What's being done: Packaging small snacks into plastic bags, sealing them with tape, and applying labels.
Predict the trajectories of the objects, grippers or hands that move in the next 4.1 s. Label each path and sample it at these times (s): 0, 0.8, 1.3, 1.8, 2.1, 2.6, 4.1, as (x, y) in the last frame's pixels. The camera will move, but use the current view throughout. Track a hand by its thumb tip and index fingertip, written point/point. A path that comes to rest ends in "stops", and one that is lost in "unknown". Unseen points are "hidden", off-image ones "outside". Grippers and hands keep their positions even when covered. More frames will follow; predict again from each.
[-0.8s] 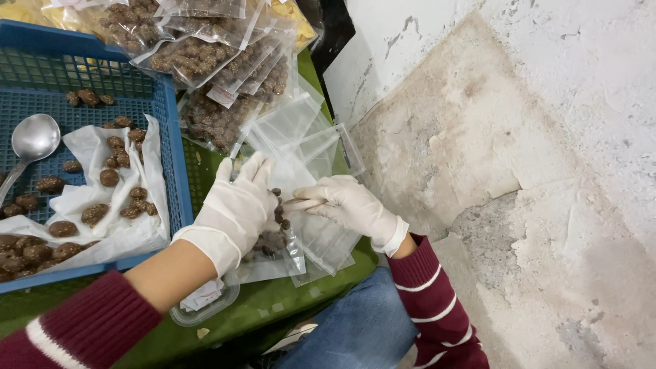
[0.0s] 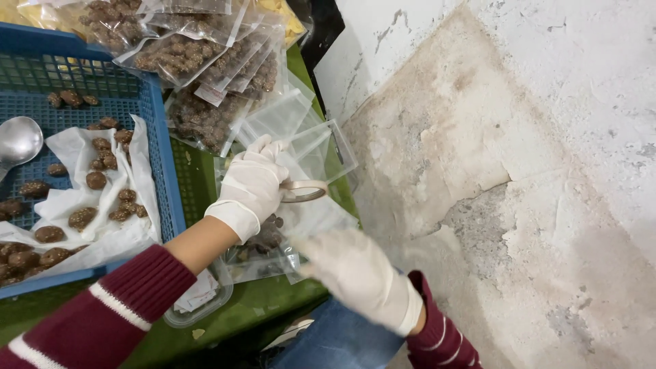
roll of tape: (301, 191) (297, 186) (294, 177) (292, 179) (290, 172) (293, 181) (288, 178)
clear plastic bag of brown snacks: (262, 232) (260, 225) (259, 215) (258, 218) (257, 210) (256, 223) (249, 228)
left hand: (290, 195)/(284, 175) (280, 180)/(277, 158) (281, 180)/(271, 165) (276, 175)/(272, 153) (264, 164)/(272, 128) (273, 174)/(271, 137) (280, 176)/(274, 164)
right hand: (297, 263)/(296, 244) (292, 293)/(265, 267) (294, 287)/(262, 251) (303, 274)/(281, 251) (313, 285)/(280, 239) (306, 275)/(299, 273) (299, 283)/(297, 252)

